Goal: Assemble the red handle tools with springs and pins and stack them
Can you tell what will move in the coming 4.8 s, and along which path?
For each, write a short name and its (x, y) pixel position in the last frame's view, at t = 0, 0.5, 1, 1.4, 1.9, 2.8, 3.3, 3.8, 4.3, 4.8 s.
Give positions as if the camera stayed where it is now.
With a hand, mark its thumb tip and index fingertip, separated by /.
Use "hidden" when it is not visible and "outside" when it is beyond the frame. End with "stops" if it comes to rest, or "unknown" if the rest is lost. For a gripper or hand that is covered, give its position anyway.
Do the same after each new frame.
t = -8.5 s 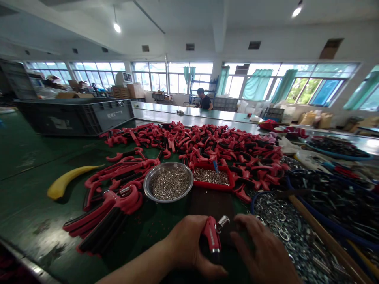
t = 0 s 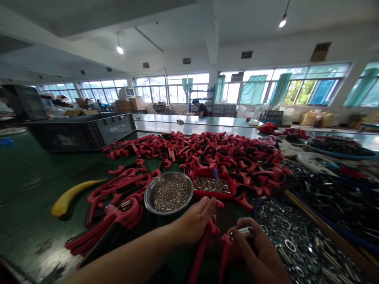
red handle with spring: (229, 247) (239, 258) (237, 260) (238, 261) (236, 271) outside outside outside outside (224, 265)
red hooked handle: (208, 229) (222, 239) (222, 246) (224, 248) (228, 244) (219, 257) (223, 258) (233, 261) (232, 263) (226, 237)
left hand: (218, 199)/(223, 210) (213, 207)/(224, 216) (215, 217)/(224, 228) (216, 218)/(226, 227) (233, 238)/(233, 249) (228, 251)/(229, 266) (226, 245)/(231, 268) (234, 246)/(233, 271) (233, 245)/(230, 275) (228, 214)/(227, 229)
right hand: (232, 230)/(233, 228) (244, 240)/(249, 244) (244, 242)/(249, 247) (244, 244)/(251, 248) (235, 256)/(240, 261) (234, 263)/(231, 252) unknown

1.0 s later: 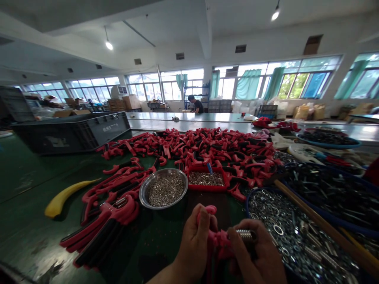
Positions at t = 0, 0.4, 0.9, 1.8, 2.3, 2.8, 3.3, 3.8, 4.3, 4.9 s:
red handle with spring: (225, 245) (227, 245) (226, 255) (228, 281) (227, 281) (225, 281) (223, 282) (216, 251) (212, 227) (211, 220)
red hooked handle: (211, 233) (214, 235) (218, 232) (210, 244) (214, 244) (222, 247) (222, 248) (217, 225) (213, 205) (212, 203)
left hand: (205, 208)/(215, 218) (207, 208)/(217, 216) (223, 226)/(224, 236) (219, 238)/(220, 251) (216, 232)/(221, 253) (223, 233)/(223, 256) (222, 232)/(221, 259) (218, 205)/(219, 218) (225, 250)/(209, 200) (208, 195)/(202, 184)
right hand: (231, 227)/(237, 232) (231, 230)/(238, 234) (224, 242)/(230, 246) (224, 248)/(222, 240) unknown

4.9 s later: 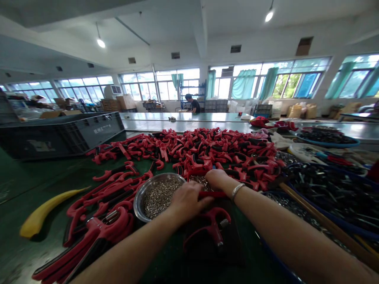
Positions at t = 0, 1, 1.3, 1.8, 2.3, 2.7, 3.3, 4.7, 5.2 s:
wooden-handled hammer: (310, 212) (310, 212) (310, 212) (310, 212) (310, 212) (310, 212) (310, 212) (287, 220) (305, 222)
left hand: (212, 204)/(205, 191) (210, 199)/(211, 200) (212, 219)/(213, 215) (218, 219)/(220, 220) (220, 228)/(217, 220) (228, 266)/(219, 217) (224, 266)/(216, 209) (228, 272)/(213, 212) (225, 269)/(213, 209)
right hand: (205, 184)/(205, 180) (228, 199)/(229, 199) (243, 216)/(240, 215) (242, 219)/(234, 206) (233, 213)/(226, 210) (229, 215)/(224, 211) (234, 235)/(215, 216) (319, 275)/(301, 239) unknown

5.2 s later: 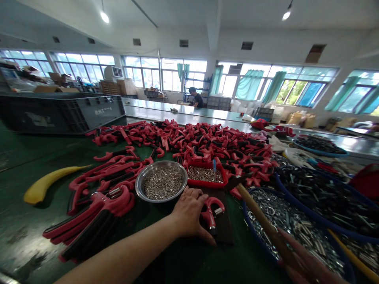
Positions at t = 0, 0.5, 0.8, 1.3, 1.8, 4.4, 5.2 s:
red handle with spring: (210, 219) (212, 214) (210, 208) (203, 205) (203, 206) (193, 231) (187, 233)
red hooked handle: (213, 202) (223, 206) (224, 221) (208, 209) (206, 208) (212, 228) (204, 230)
wooden-handled hammer: (289, 214) (302, 216) stops
left hand: (216, 244)/(209, 196) (203, 218)/(213, 211) (212, 206)/(209, 215) (201, 206)/(197, 192) (201, 207)/(195, 192) (190, 214)/(200, 223) (191, 203)/(202, 228)

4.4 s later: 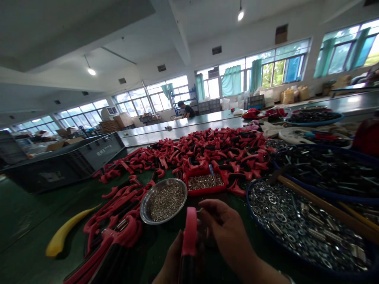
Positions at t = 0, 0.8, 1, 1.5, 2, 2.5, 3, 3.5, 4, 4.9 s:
red handle with spring: (193, 241) (186, 245) (188, 246) (197, 235) (213, 220) (208, 216) stops
red hooked handle: (189, 233) (182, 240) (183, 240) (208, 243) (218, 227) (219, 225) (217, 225) stops
small blue-handled tool: (211, 170) (211, 170) (211, 170) (211, 170) (211, 170) (211, 170) (213, 162) (225, 199) (224, 199) (230, 185)
left hand: (186, 226)/(201, 231) (185, 214)/(204, 236) (190, 218)/(203, 236) (199, 215)/(199, 226) (216, 207)/(205, 200) (215, 227)/(203, 206) (211, 224)/(200, 203) (200, 215)/(197, 201) stops
right hand: (199, 211)/(198, 207) (200, 220)/(194, 220) (202, 219)/(193, 219) (213, 215)/(209, 202) (221, 205)/(219, 206) (215, 176)/(216, 172) (209, 165)/(212, 164) (214, 203)/(219, 197) (212, 203)/(218, 197) (217, 187)/(223, 182)

